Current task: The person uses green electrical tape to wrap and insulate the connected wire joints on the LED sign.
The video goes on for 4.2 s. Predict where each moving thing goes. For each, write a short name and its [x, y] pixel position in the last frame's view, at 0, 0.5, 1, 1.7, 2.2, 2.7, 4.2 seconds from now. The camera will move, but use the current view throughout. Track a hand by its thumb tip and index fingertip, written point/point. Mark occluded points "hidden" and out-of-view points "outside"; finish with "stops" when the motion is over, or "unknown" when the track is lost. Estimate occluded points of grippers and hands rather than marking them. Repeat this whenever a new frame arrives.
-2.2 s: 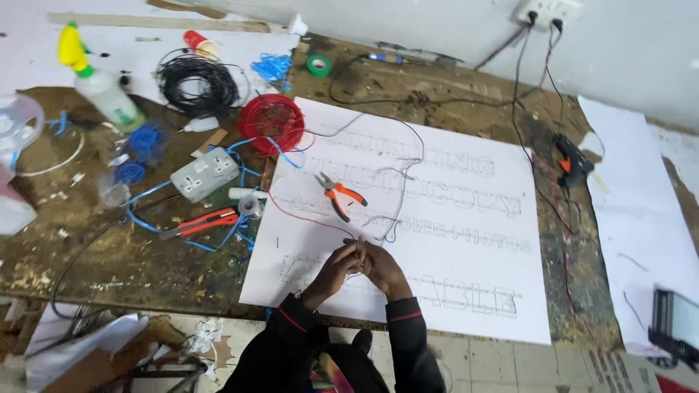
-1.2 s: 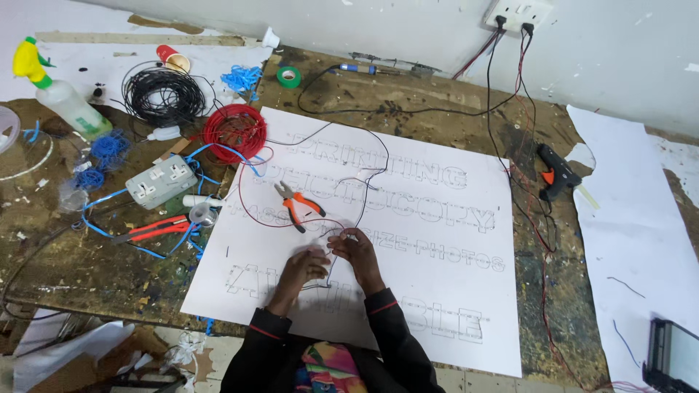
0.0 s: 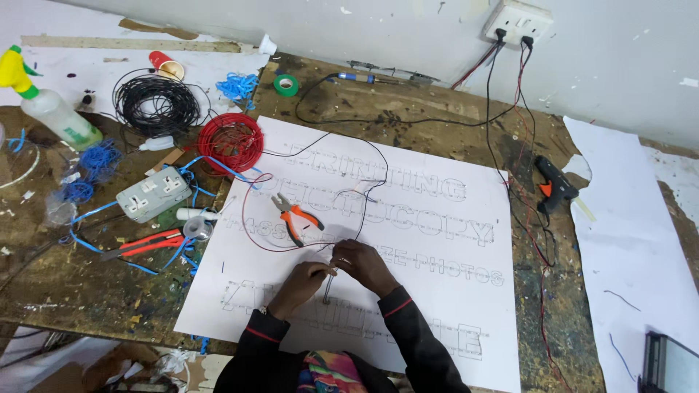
left hand: [329, 272]/[339, 273] [336, 273]/[336, 272] [329, 273]/[328, 282] [325, 274]/[328, 276] [330, 283]/[334, 274] [327, 276]/[329, 277] [324, 274]/[325, 282]
right hand: [329, 266]/[330, 264] [325, 265]/[335, 264] [322, 264]/[328, 264] [329, 280]/[331, 284] [329, 269]/[327, 271] [329, 283]/[325, 280] [331, 273]/[332, 277]

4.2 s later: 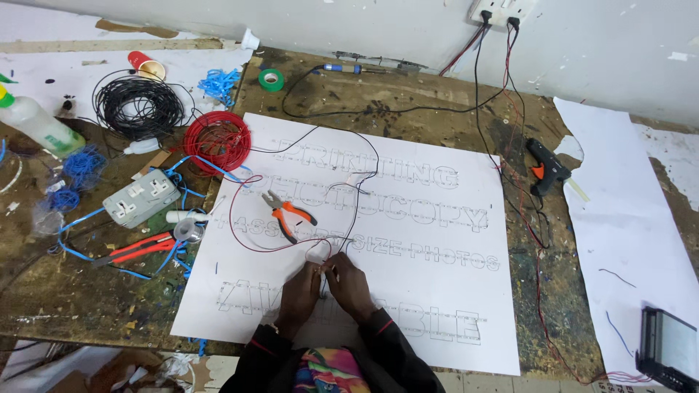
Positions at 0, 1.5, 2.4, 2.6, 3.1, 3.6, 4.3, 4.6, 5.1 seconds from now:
thin red wire: [251, 249] [257, 244] [259, 246] [260, 246] [275, 242] [259, 245] [251, 250] [246, 252] [246, 250]
right hand: [325, 269]/[327, 273] [343, 242]/[347, 251] [334, 260]/[339, 273] [333, 270]/[328, 268] [326, 267]/[331, 276] [339, 265]/[335, 260] [322, 264]/[327, 276] [321, 247]/[317, 237] [351, 258]/[348, 258]

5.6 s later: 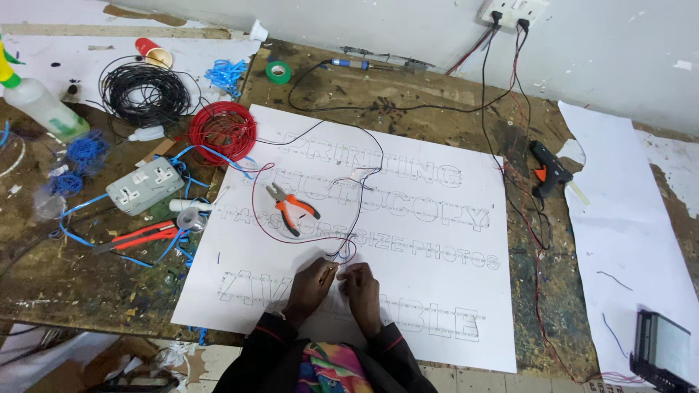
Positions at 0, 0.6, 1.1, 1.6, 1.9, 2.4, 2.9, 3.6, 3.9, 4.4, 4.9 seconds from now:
right hand: [351, 276]/[348, 276] [341, 276]/[338, 278] [338, 264]/[339, 266] [337, 260]/[341, 263] [341, 257]/[346, 262] [338, 256]/[340, 259] [339, 269]/[344, 253] [344, 269]/[343, 265] [337, 269]/[336, 266] [344, 265]/[348, 270] [336, 276]/[338, 268]

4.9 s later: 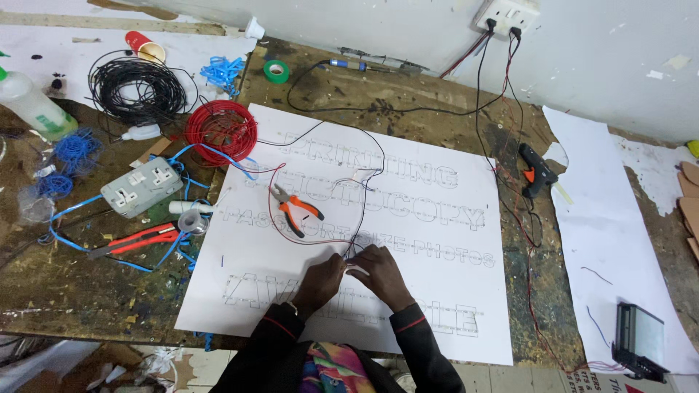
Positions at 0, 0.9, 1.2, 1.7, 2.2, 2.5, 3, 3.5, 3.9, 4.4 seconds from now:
right hand: [345, 276]/[347, 267] [356, 273]/[353, 263] [343, 268]/[340, 265] [345, 269]/[347, 280] [362, 270]/[354, 262] [345, 263]/[346, 267] [376, 242]/[376, 247] [345, 268]/[342, 269] [345, 264]/[347, 276] [346, 265]/[347, 276]

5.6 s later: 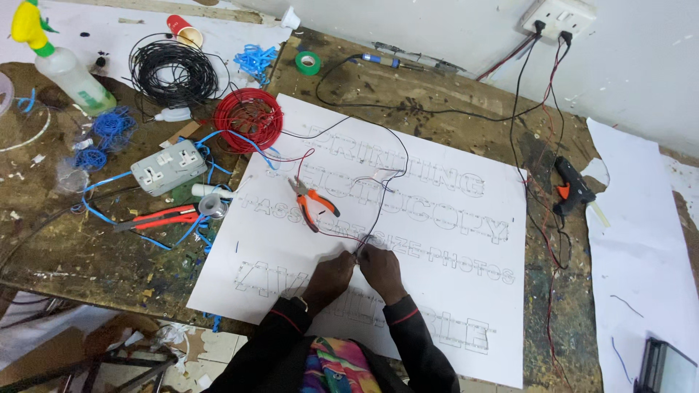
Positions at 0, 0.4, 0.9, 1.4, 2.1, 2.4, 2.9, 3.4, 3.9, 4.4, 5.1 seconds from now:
right hand: [360, 258]/[364, 263] [370, 267]/[369, 266] [357, 264]/[357, 265] [358, 263]/[358, 262] [361, 259]/[364, 264] [365, 260]/[363, 259] [361, 263]/[360, 267] [373, 267]/[360, 258] [361, 264]/[362, 268] stops

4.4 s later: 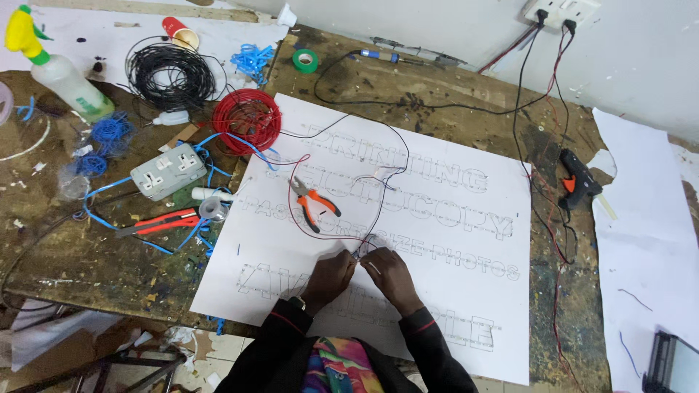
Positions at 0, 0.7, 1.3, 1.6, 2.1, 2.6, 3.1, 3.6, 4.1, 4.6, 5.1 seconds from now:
thin red wire: [306, 234] [305, 229] [275, 230] [273, 237] [278, 237] [339, 167] [383, 151] [379, 149] [381, 152] [387, 155] [386, 158]
left hand: [359, 263]/[354, 265] [359, 263]/[352, 267] [322, 229]/[328, 235] [320, 240]/[330, 238] [355, 251]/[348, 246] [355, 276]/[354, 273] [356, 255]/[355, 259] [355, 259]/[356, 261] [363, 252]/[359, 239] [363, 252]/[369, 255] [362, 250]/[371, 238]
right hand: [361, 265]/[360, 264] [359, 265]/[359, 266] [359, 252]/[361, 246] [367, 248]/[360, 247] [331, 245]/[327, 233] [341, 212]/[338, 213] [383, 173]/[381, 173] [385, 166]/[384, 165] [380, 170]/[380, 176] [391, 168]/[389, 168] [386, 173]/[388, 160]

